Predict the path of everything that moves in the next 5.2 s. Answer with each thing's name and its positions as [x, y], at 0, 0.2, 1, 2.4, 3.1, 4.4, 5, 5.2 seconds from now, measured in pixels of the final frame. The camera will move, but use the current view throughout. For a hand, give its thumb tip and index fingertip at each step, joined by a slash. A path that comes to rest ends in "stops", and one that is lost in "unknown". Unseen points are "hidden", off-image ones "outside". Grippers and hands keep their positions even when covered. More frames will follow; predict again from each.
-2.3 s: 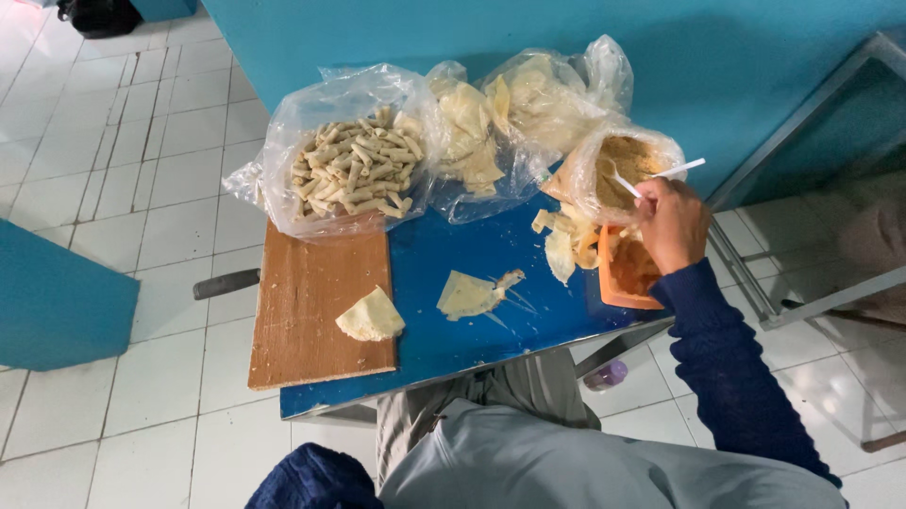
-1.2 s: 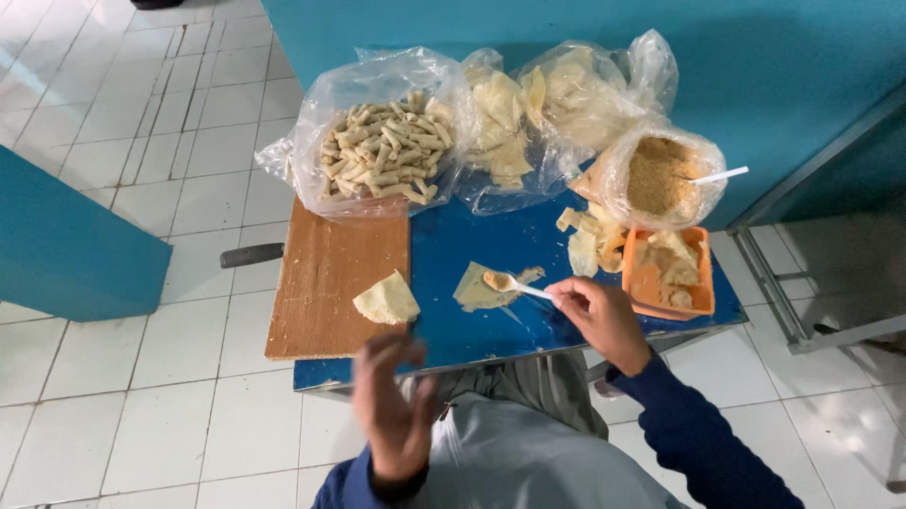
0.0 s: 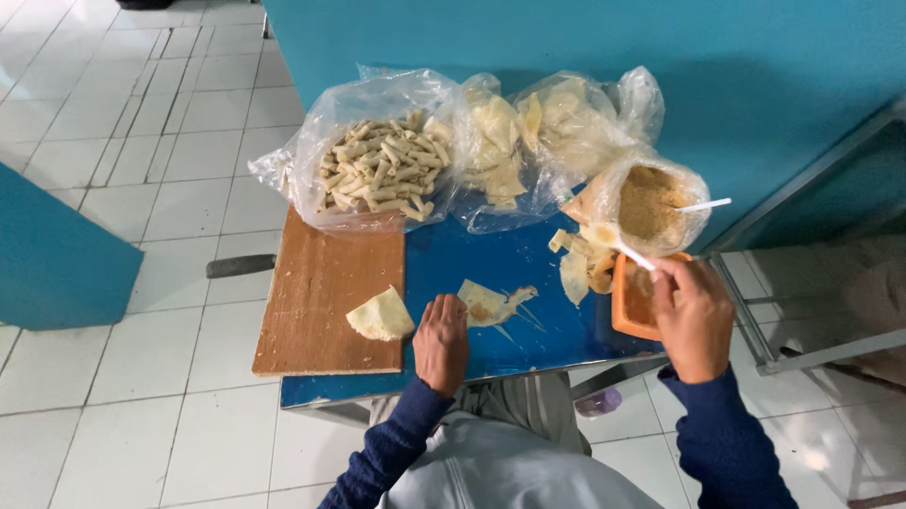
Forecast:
small white plastic spoon: [623, 249] [643, 214] [635, 225] stops
thin pale pastry wrapper: [483, 304] [483, 304] [483, 304] [485, 299] [477, 299] [477, 301] [472, 296] [470, 287]
left hand: [461, 313]/[459, 313] [463, 315]/[460, 309] [467, 317]/[466, 306] [474, 307]/[474, 308] [475, 305]/[473, 305] [472, 309]/[473, 298] [465, 328]/[467, 309] [459, 335]/[468, 311]
right hand: [652, 272]/[653, 264] [653, 240]/[658, 222] [506, 315]/[510, 308] [505, 300]/[494, 289] [488, 308]/[484, 299] [482, 302]/[482, 295] [497, 300]/[473, 274] [497, 288]/[464, 258]

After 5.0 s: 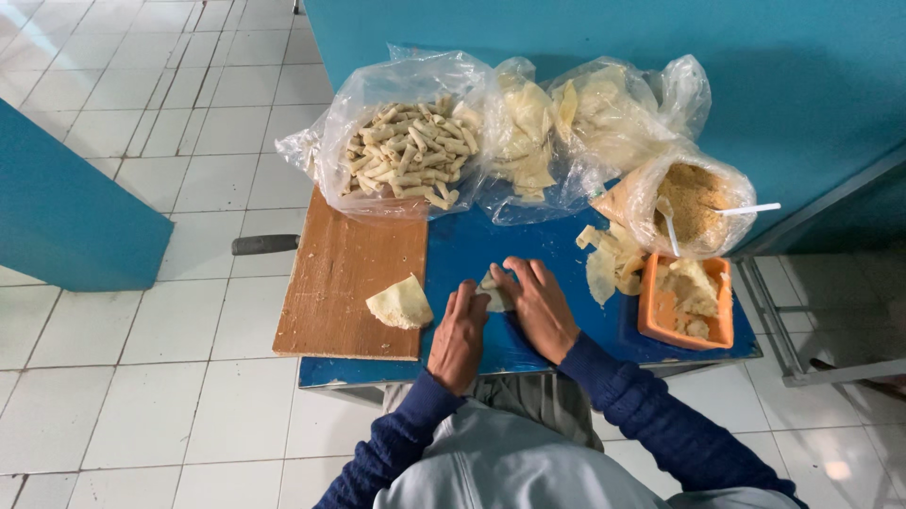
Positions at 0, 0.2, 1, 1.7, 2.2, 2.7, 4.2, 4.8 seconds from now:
thin pale pastry wrapper: [493, 288] [492, 279] [500, 266] [507, 294] [506, 298] [505, 300] [508, 308] hidden
left hand: [482, 320]/[486, 300] [476, 326]/[487, 302] [487, 308]/[479, 276] [499, 300]/[493, 290] [507, 308]/[499, 288] [507, 309]/[501, 289] [499, 307]/[502, 312] [489, 309]/[474, 278]
right hand: [517, 292]/[494, 265] [518, 280]/[486, 249] [512, 270]/[506, 227] [516, 308]/[515, 278] [516, 310]/[519, 289] [520, 303]/[524, 297] [510, 319]/[512, 292] [473, 155]/[464, 128]

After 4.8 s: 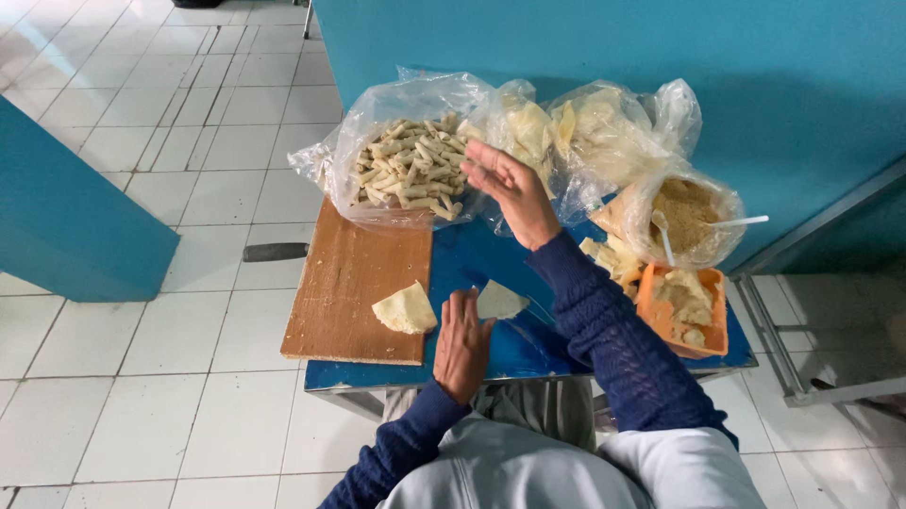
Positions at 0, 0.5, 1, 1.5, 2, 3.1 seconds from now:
small white plastic spoon: [664, 236] [658, 235] [657, 222] [670, 234] [541, 310] [688, 205]
thin pale pastry wrapper: [500, 301] [500, 301] [518, 310] [506, 316] stops
left hand: [490, 321]/[475, 289] [483, 305]/[480, 300] [508, 309]/[501, 288] [478, 323]/[477, 300] [478, 323]/[473, 298] [490, 327]/[490, 303]
right hand: [476, 170]/[468, 144] [669, 235]/[680, 237] [659, 220]/[667, 222] [677, 234]/[679, 235] [562, 313]/[561, 309] [658, 251]/[657, 235]

